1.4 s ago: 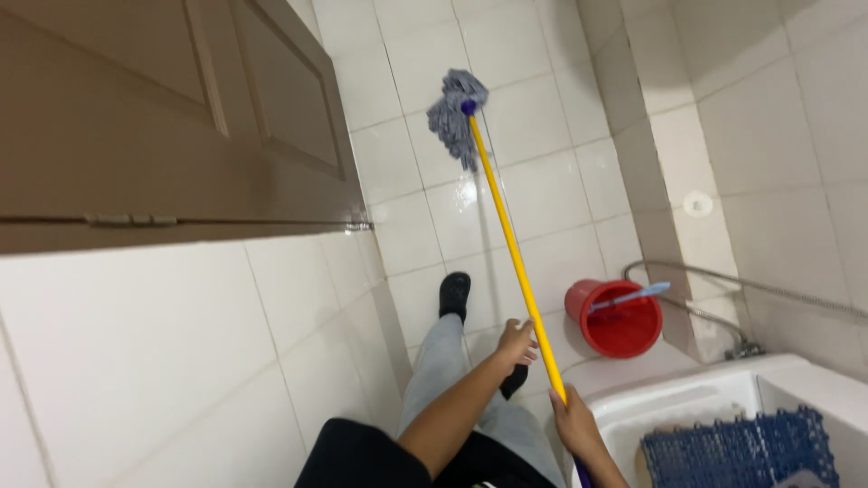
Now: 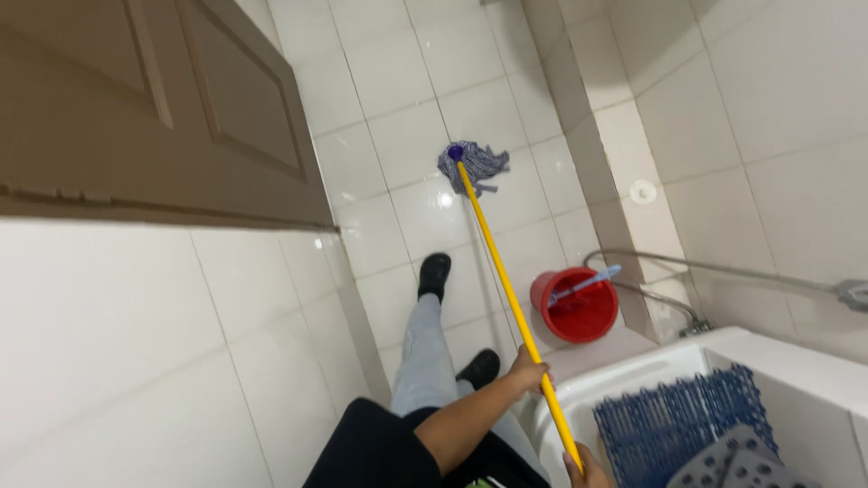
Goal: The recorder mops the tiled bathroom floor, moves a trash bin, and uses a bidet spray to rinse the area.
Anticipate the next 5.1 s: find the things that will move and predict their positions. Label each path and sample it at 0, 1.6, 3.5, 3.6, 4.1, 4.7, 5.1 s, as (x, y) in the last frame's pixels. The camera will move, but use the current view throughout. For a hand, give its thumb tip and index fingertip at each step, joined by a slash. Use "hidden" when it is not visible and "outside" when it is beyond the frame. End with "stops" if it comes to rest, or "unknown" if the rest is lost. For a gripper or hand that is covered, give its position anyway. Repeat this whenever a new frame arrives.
string mop with yellow handle: (505, 282) (565, 266) (461, 223) (437, 161) (488, 191) (487, 213) (465, 77)
left hand: (547, 361)/(534, 343) (589, 355)/(578, 345) (508, 280)/(500, 282) (486, 222)/(484, 228) (524, 247)/(525, 250) (507, 306)/(499, 304) (463, 210)/(464, 217)

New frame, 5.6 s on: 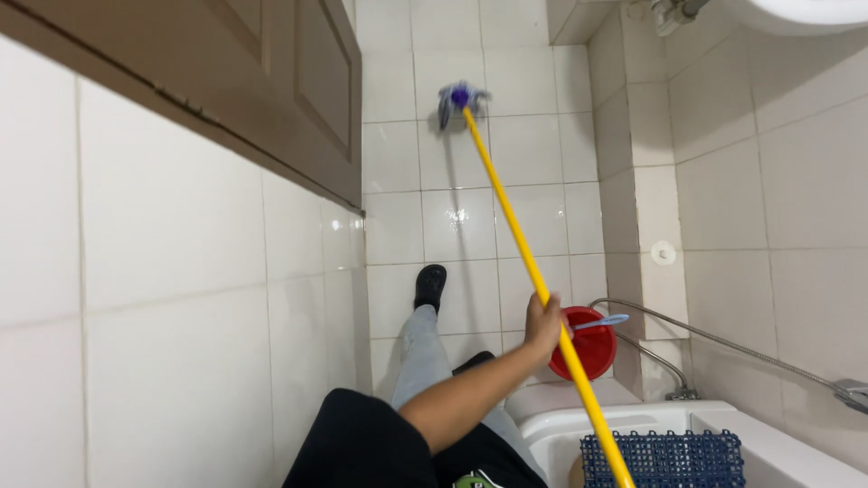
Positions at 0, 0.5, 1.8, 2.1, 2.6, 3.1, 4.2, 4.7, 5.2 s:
string mop with yellow handle: (522, 244) (447, 257) (463, 302) (425, 146) (470, 213) (508, 284) (555, 129) (581, 37) (535, 73)
left hand: (556, 291)/(555, 297) (482, 300)/(459, 293) (512, 383)/(494, 363) (457, 205)/(455, 216) (503, 249)/(501, 255) (541, 341)/(530, 340) (551, 121)/(540, 138) (552, 75)/(546, 95) (542, 63)/(534, 91)

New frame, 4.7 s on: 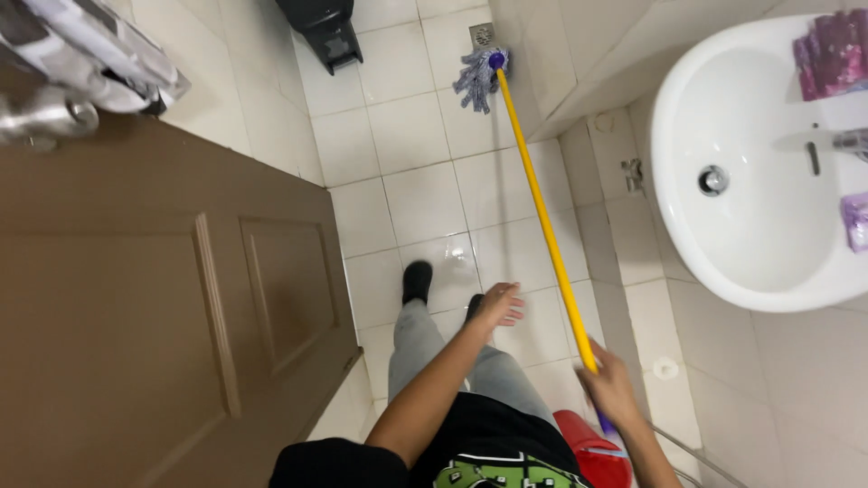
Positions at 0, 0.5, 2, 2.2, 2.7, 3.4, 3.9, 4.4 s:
string mop with yellow handle: (542, 214) (501, 230) (505, 133) (544, 13) (645, 60) (519, 52) (547, 56) (547, 56)
left hand: (518, 283)/(516, 286) (506, 275)/(503, 289) (426, 191)/(420, 188) (415, 150)/(414, 149) (487, 90)/(486, 91) (341, 71)/(347, 79) (306, 78)/(311, 84) (301, 48)/(301, 55)
right hand: (579, 370)/(585, 338) (516, 381)/(525, 360) (613, 187)/(596, 172) outside outside (526, 15)/(545, 1) (343, 9)/(363, 21) (336, 3)/(354, 14)

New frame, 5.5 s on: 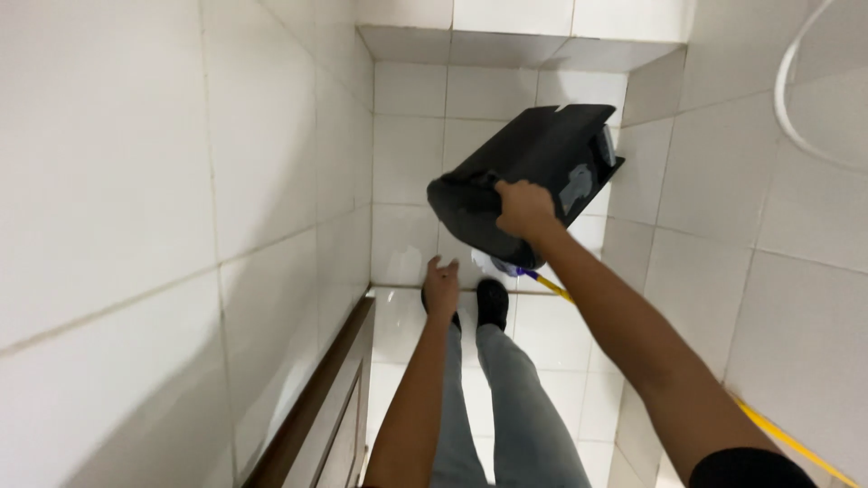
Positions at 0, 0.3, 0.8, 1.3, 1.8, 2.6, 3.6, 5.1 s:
black pedal trash bin: (522, 179) (524, 210) (612, 218) (564, 316) (520, 443) outside outside outside
left hand: (457, 263)/(440, 257) (553, 269)/(523, 221) (452, 280)/(445, 270) (424, 395)/(400, 386) (425, 483)/(413, 444) outside outside outside
right hand: (505, 219)/(500, 191) (547, 227)/(563, 184) (627, 250)/(645, 199) (582, 338)/(590, 292) outside/(580, 460) outside outside outside

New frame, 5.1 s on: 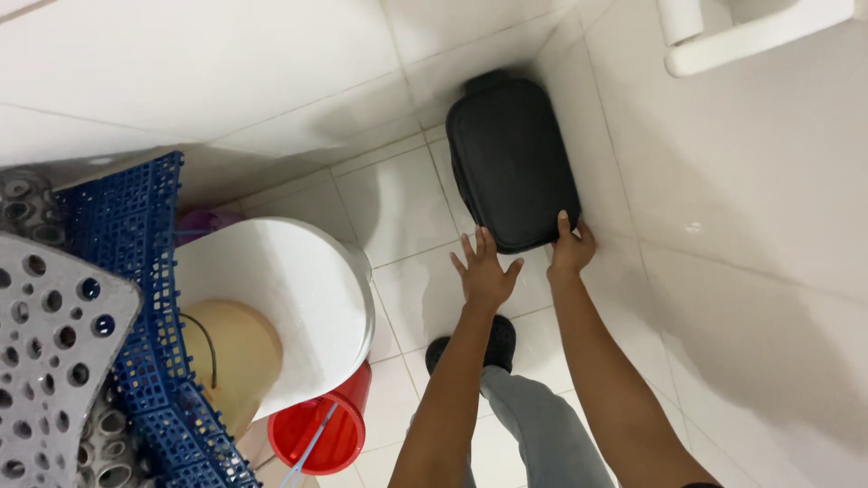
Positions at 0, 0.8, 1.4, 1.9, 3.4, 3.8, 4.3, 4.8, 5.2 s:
left hand: (522, 263)/(482, 230) (437, 473)/(428, 475) outside outside outside outside outside outside outside
right hand: (556, 213)/(569, 213) (603, 355)/(619, 373) (417, 454)/(397, 417) outside outside outside outside outside outside

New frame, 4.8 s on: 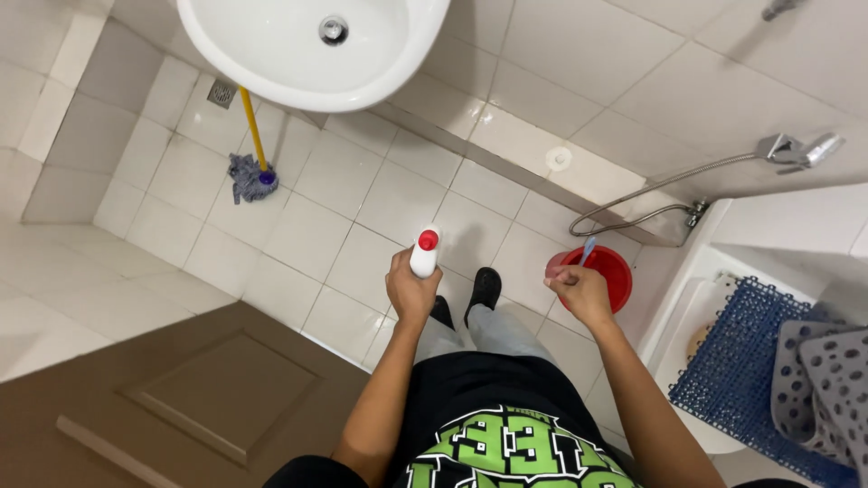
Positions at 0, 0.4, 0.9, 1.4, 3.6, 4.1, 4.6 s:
string mop with yellow handle: (248, 106) (248, 106) (248, 106) (248, 106) hidden hidden (123, 41)
white cleaner bottle with red cap: (425, 255) (390, 247) (311, 229) (333, 156) (215, 30) stops
left hand: (436, 268)/(418, 247) (400, 258)/(380, 242) (315, 244)/(293, 225) (326, 172)/(308, 153) (218, 243)/(216, 242) (161, 159)/(162, 158) (130, 139)/(116, 128)
right hand: (546, 282)/(554, 279) (512, 263)/(522, 254) (292, 242)/(306, 199) (297, 163)/(317, 135) unknown

